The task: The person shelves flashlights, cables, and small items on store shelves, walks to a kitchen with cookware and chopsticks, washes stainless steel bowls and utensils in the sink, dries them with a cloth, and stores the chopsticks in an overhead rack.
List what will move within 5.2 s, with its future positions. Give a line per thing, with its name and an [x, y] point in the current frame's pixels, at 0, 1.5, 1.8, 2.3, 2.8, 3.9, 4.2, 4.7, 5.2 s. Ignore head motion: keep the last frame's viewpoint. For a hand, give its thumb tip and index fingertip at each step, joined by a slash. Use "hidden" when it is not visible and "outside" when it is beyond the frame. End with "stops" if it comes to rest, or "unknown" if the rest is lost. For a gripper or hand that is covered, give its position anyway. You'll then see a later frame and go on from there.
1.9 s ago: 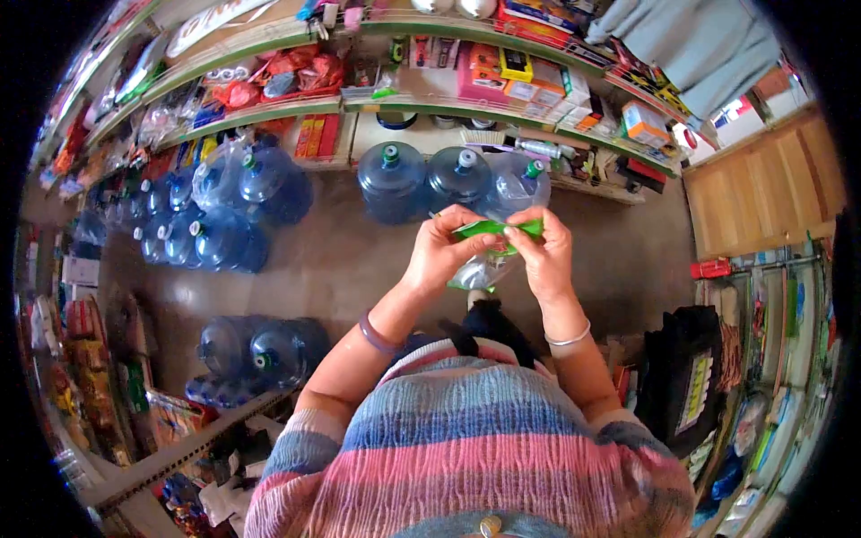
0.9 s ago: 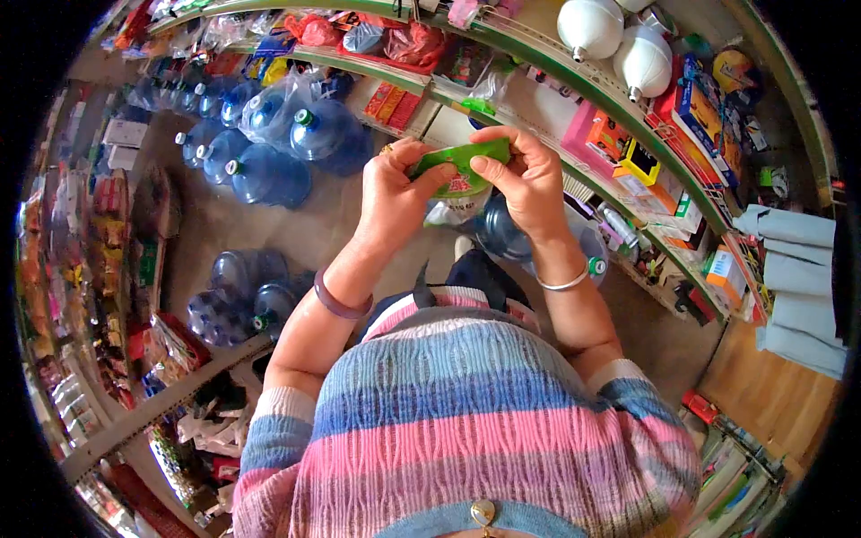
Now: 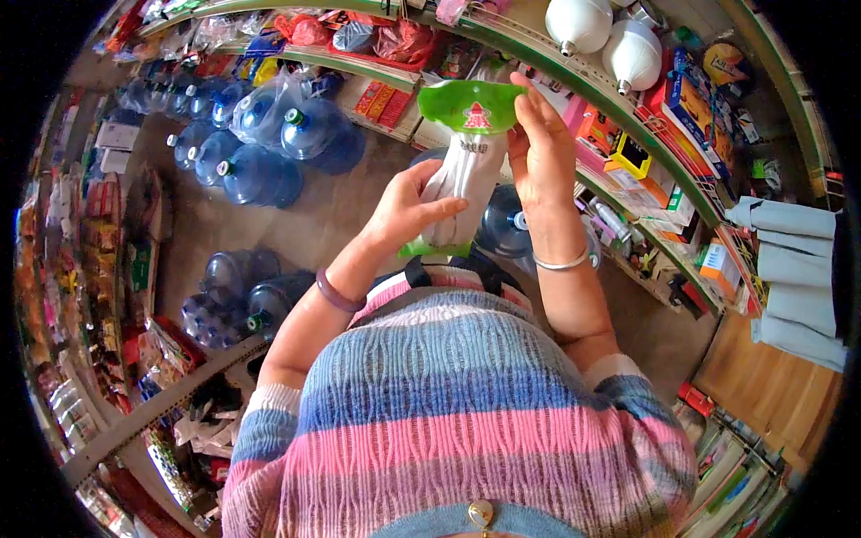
white cable in green and clear bag: [461, 172] [500, 97] stops
white cable in green and clear bag: outside outside outside outside outside outside outside [485, 526] [460, 485]
left hand: [464, 207]/[456, 174] [495, 145]/[493, 138] [465, 245]/[469, 238] [467, 415]/[476, 410] [505, 524]/[510, 519] outside outside [443, 513]/[452, 505] [402, 474]/[409, 468]
right hand: [521, 99]/[516, 79] [514, 110]/[530, 104] [506, 228]/[512, 222] [480, 430]/[485, 425] outside outside outside outside [542, 514]/[526, 494]

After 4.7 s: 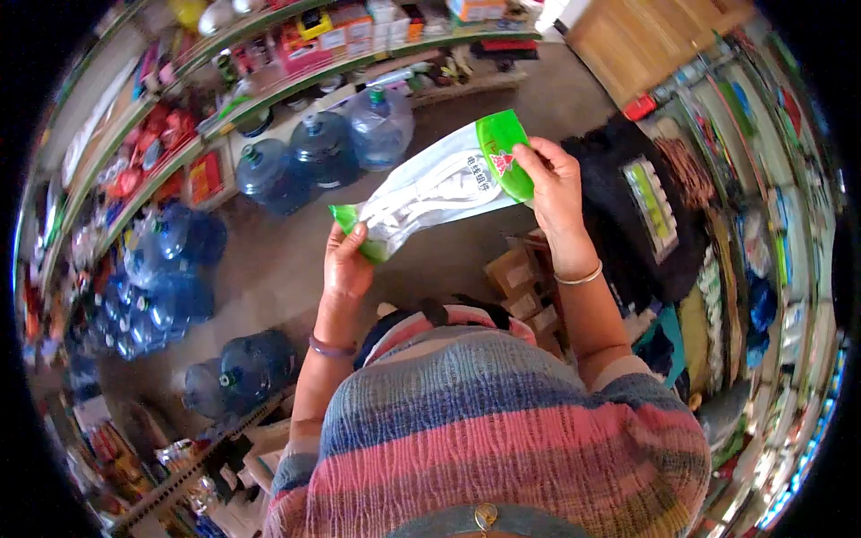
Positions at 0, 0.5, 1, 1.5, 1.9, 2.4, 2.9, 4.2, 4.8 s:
white cable in green and clear bag: [433, 188] [323, 167] [274, 112] [259, 80] [258, 81] [251, 84] stops
left hand: [363, 224]/[362, 207] [290, 238]/[292, 227] [277, 133]/[274, 135] [255, 93]/[258, 94] [249, 88]/[252, 89] [248, 90]/[248, 94] [244, 106]/[249, 109] [322, 141]/[331, 140] [399, 194]/[406, 193]
right hand: [517, 149]/[513, 145] [368, 62]/[345, 82] [281, 122]/[285, 109] [261, 85]/[272, 78] [264, 83]/[275, 77] [263, 83]/[272, 76] [259, 95]/[260, 88] [391, 185]/[392, 178] [468, 228]/[471, 224]

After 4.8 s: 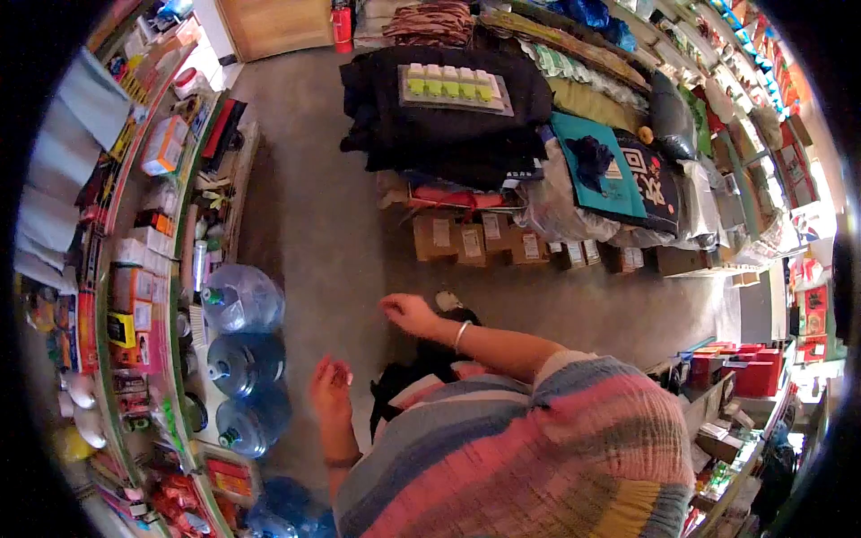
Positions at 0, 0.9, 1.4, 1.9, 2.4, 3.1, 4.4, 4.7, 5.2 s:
pack of green and white hooks: [453, 89] [449, 92] [458, 98] [378, 218] [262, 410] [169, 407] [170, 455] stops
left hand: [329, 368]/[329, 357] [476, 104]/[462, 108] [461, 97]/[450, 99] [374, 236]/[349, 227] [263, 448]/[256, 440] [157, 434]/[167, 431] [179, 482]/[185, 481] stops
right hand: [386, 310]/[383, 303] [500, 94]/[511, 91] [507, 117]/[510, 112] [448, 169]/[424, 185] [259, 421]/[249, 398] [155, 404]/[157, 395] [164, 460]/[158, 449] [165, 460]/[157, 449] [171, 463]/[162, 456]

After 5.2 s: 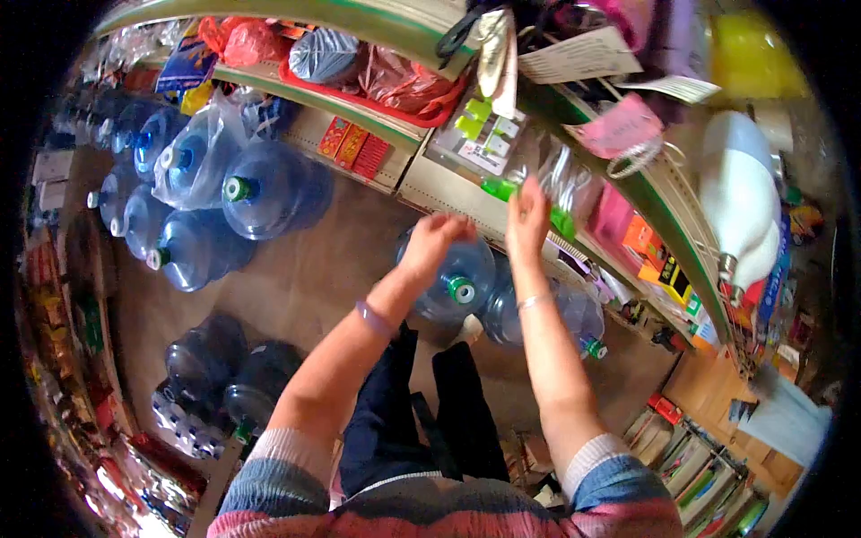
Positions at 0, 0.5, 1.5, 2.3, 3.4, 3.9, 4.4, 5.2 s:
right hand: [510, 196]/[530, 179] [481, 411]/[483, 397] [514, 486]/[519, 481] outside outside outside outside outside/[538, 535]

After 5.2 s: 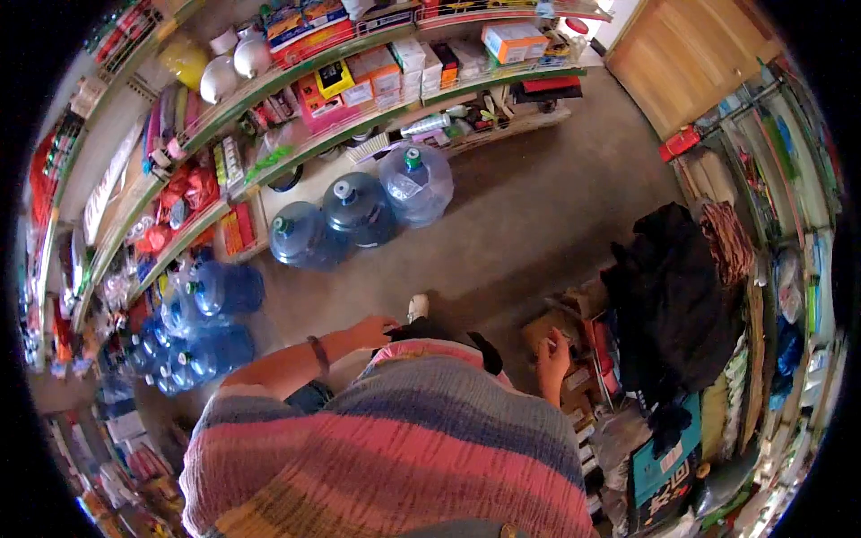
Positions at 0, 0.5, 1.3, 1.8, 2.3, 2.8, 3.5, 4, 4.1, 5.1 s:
smartphone in red case: hidden [367, 288] [583, 275] [586, 276] [585, 271] [571, 251] [521, 213] hidden hidden hidden
left hand: [389, 343]/[399, 327] [335, 292]/[379, 281] [552, 236]/[607, 277] [558, 235]/[609, 277] [557, 229]/[611, 265] [545, 213]/[599, 244] [502, 178]/[554, 201] [396, 288]/[423, 266] [371, 302]/[398, 285] [360, 310]/[373, 303]
right hand: [544, 341]/[555, 329] [549, 353]/[560, 343] [550, 377]/[563, 368] [549, 376]/[562, 366] [548, 373]/[561, 364] [544, 366]/[557, 358] [530, 345]/[543, 336] [523, 330]/[533, 320] [523, 328]/[533, 318] [515, 309]/[524, 299]

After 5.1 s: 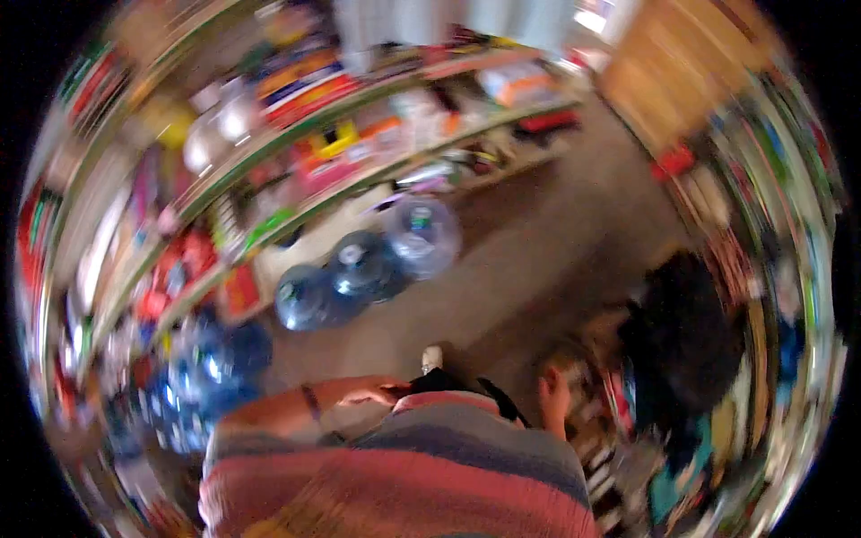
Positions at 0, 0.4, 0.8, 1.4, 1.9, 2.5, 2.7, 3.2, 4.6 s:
left hand: [398, 403]/[408, 390] [412, 355]/[414, 344] [446, 296]/[444, 289] [518, 215]/[513, 216] [620, 121]/[617, 121] [664, 79]/[661, 80] [648, 66]/[646, 67] [602, 19]/[600, 20] outside
right hand: [543, 380]/[551, 368] [542, 376]/[550, 365] [579, 357]/[584, 348] [657, 228]/[661, 222] [658, 191]/[660, 189] [695, 112]/[696, 112] [682, 75]/[681, 73] [630, 34]/[627, 32] outside

